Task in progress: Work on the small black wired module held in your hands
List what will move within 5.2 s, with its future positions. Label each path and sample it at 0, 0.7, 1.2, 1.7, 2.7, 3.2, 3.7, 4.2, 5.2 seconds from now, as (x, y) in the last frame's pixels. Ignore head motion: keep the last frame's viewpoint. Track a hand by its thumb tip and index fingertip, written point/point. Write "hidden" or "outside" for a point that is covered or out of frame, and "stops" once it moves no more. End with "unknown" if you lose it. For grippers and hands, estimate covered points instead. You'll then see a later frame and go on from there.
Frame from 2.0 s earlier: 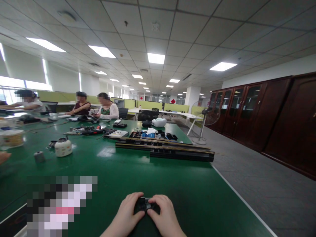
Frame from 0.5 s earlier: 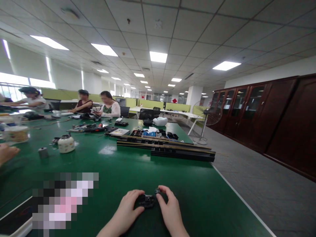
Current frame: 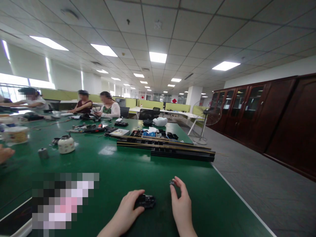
tiny black and silver component: (172, 183) (162, 191) (150, 198) (149, 202) stops
right hand: (172, 185)/(174, 178) (163, 194)/(160, 186) (152, 202)/(149, 196) (150, 209)/(147, 203) (153, 210)/(150, 197) (153, 208)/(150, 196) (152, 209)/(150, 200) stops

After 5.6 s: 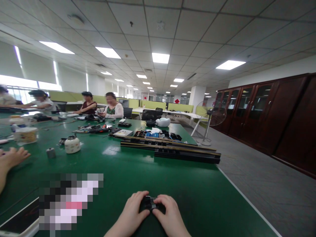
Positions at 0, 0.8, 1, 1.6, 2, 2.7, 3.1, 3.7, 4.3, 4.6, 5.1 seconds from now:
small black wired module: (151, 203) (151, 204) (150, 204) (151, 203) (151, 203) (150, 203) (150, 204) (151, 202) (152, 201) (153, 196) (153, 195)
tiny black and silver component: (154, 204) (154, 204) (153, 204) (171, 188) (181, 181) (155, 200) (153, 203) (153, 201) (154, 199) (155, 196) (154, 195)
left hand: (144, 212)/(149, 196) (145, 211)/(149, 196) (145, 211)/(150, 198) (145, 210)/(150, 195) (146, 211)/(150, 197) (144, 212)/(150, 197) (145, 211)/(151, 196) (144, 209)/(149, 191) (144, 206)/(146, 194) (149, 204)/(148, 190) (151, 200)/(149, 189)
right hand: (156, 210)/(154, 204) (156, 210)/(154, 203) (156, 210)/(153, 204) (171, 190)/(172, 183) (182, 185)/(183, 178) (158, 206)/(155, 200) (155, 211)/(151, 205) (160, 209)/(157, 195) (160, 206)/(158, 194) (160, 202)/(158, 191) (160, 201)/(160, 187)

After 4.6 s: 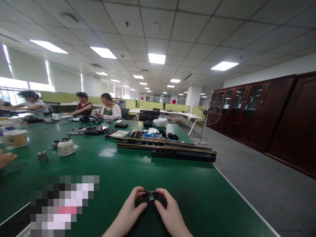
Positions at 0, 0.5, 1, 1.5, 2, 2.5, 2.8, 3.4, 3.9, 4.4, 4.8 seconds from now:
small black wired module: (150, 196) (150, 195) (150, 195) (151, 195) (150, 197) (148, 199) (147, 200) stops
tiny black and silver component: (152, 196) (151, 195) (151, 195) (152, 195) (150, 197) (149, 199) (148, 199) (149, 201) (149, 203) (158, 194) (168, 187)
left hand: (146, 204)/(145, 191) (148, 200)/(146, 189) (146, 199)/(146, 188) (147, 197)/(147, 186) (141, 188)/(146, 186) stops
right hand: (157, 202)/(155, 191) (157, 201)/(157, 187) (156, 201)/(157, 188) (157, 200)/(157, 188) (156, 202)/(157, 189) (156, 204)/(153, 194) (153, 207)/(151, 194) (151, 209)/(148, 200) (151, 210)/(147, 202) (160, 197)/(158, 189) (169, 190)/(169, 181)

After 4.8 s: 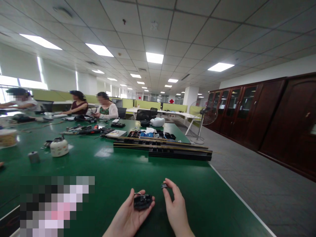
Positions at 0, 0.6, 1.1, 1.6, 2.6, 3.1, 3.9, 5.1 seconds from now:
tiny black and silver component: (164, 186) (165, 185) (145, 203) (144, 205) stops
left hand: (137, 189)/(143, 192) (139, 189)/(144, 193) (139, 190)/(143, 194) (139, 191)/(143, 195) (141, 212)/(143, 200) (138, 212)/(142, 201) (137, 217)/(142, 203) (138, 213)/(142, 201)
right hand: (165, 189)/(165, 181) (166, 189)/(164, 180) (147, 207)/(144, 200) (146, 214)/(141, 204) (152, 212)/(149, 197) (152, 211)/(149, 199) (148, 214)/(146, 206) (148, 213)/(146, 206)

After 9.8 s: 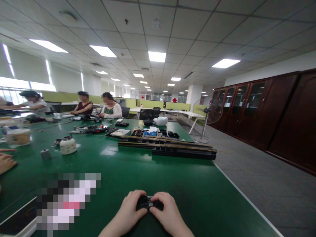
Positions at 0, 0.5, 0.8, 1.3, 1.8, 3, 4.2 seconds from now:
tiny black and silver component: (151, 202) (151, 203) (151, 202) (163, 189) (176, 180) (151, 199) (150, 202)
right hand: (152, 209)/(150, 203) (152, 209)/(150, 203) (152, 208)/(150, 202) (163, 190)/(163, 185) (176, 183)/(179, 175) (154, 201)/(152, 195) (156, 209)/(152, 198)

